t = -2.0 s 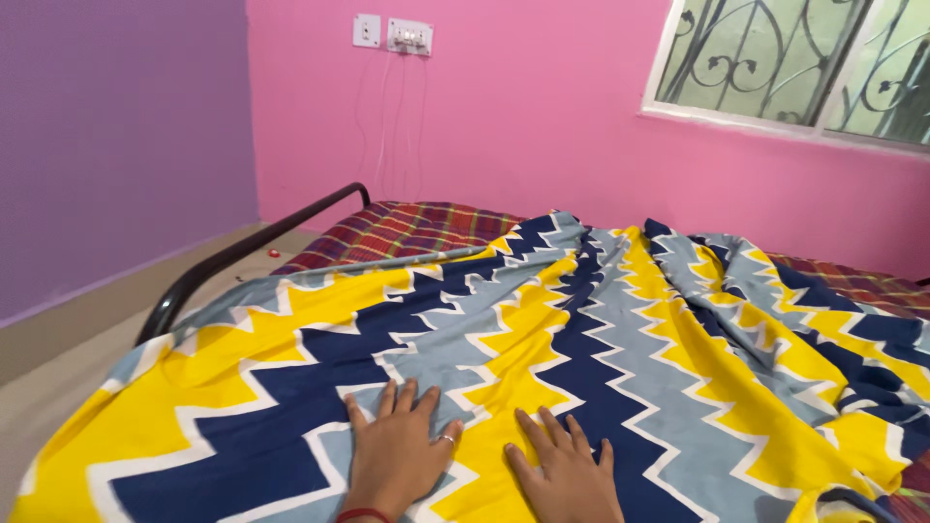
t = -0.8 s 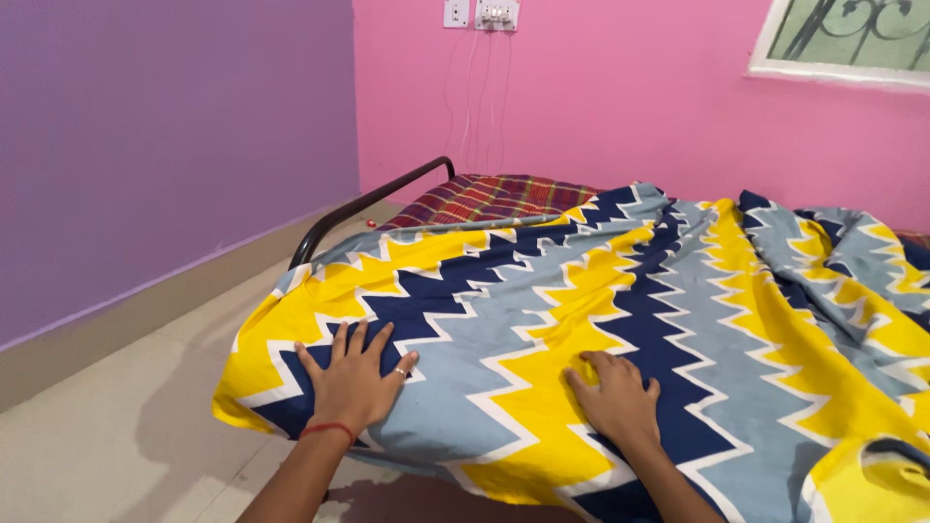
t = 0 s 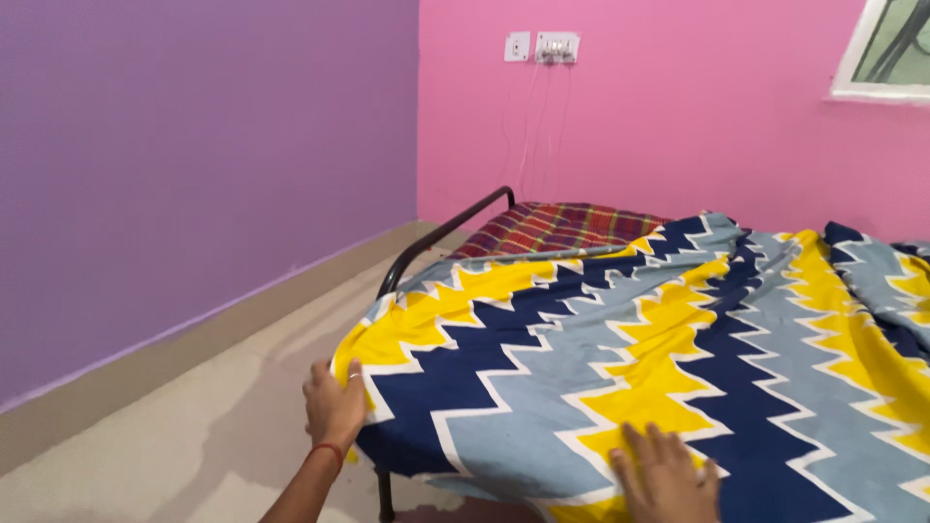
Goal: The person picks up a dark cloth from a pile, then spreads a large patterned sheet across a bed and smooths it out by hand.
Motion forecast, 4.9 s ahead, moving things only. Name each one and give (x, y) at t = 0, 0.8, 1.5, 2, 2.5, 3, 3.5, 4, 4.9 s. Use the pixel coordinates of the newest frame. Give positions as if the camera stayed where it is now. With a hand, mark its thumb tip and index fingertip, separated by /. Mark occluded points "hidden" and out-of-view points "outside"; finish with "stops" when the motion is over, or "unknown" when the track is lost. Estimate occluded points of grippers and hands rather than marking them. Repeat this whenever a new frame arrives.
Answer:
yellow, navy and grey zigzag bedsheet: (661, 356) (648, 346) (654, 347) (652, 347) (649, 337) stops
left hand: (357, 371)/(335, 369) (256, 403)/(250, 401) (321, 416)/(312, 388) (374, 439)/(396, 371) (371, 373)/(404, 329) (346, 427)/(387, 363) (347, 393)/(382, 353) (357, 361)/(385, 326) (343, 354)/(340, 350)
right hand: (617, 460)/(631, 427) (438, 472)/(433, 414) (458, 484)/(450, 416) (521, 435)/(484, 387) (518, 425)/(504, 409) (506, 458)/(499, 438) (519, 442)/(464, 433) (506, 439)/(475, 412) (511, 446)/(486, 416)

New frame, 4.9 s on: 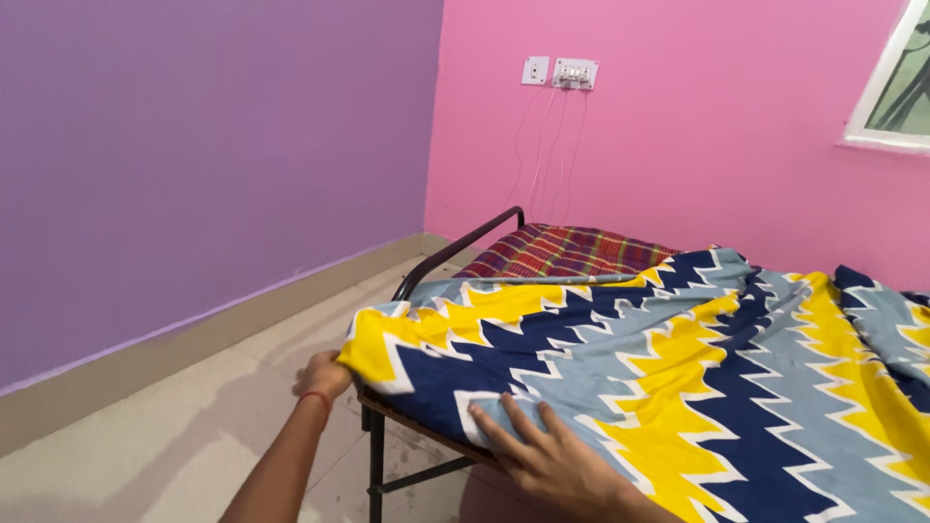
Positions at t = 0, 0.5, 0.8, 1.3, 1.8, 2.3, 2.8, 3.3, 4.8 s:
yellow, navy and grey zigzag bedsheet: (674, 370) (681, 372) (685, 371) (678, 365) (689, 366) (700, 367) (709, 384) (709, 377) (747, 389)
left hand: (351, 358)/(349, 353) (327, 331)/(330, 312) (455, 369)/(443, 351) (445, 372)/(420, 344) (487, 380)/(457, 354) (710, 502)/(658, 436) outside/(823, 500) outside/(821, 478) outside/(795, 462)
right hand: (525, 474)/(500, 440) (511, 478)/(477, 422) (510, 415)/(506, 381) (527, 482)/(544, 411) (609, 488)/(617, 435) outside/(759, 476) outside outside outside

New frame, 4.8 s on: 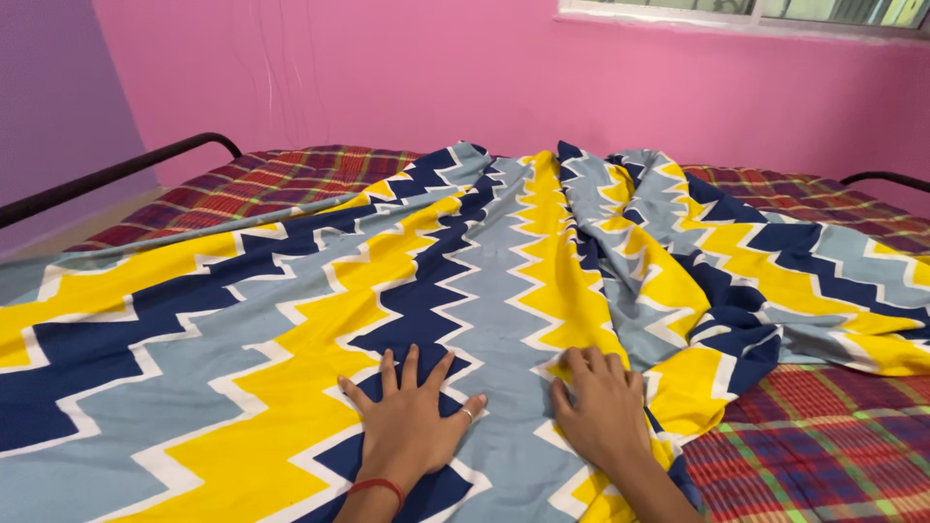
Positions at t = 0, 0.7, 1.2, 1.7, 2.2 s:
left hand: (483, 404)/(448, 357) (493, 447)/(473, 395) (488, 398)/(451, 354) (476, 388)/(471, 355) (454, 366)/(451, 365)
right hand: (557, 385)/(565, 370) (562, 419)/(560, 374) (577, 423)/(569, 377) (567, 408)/(563, 366) (567, 407)/(564, 377)

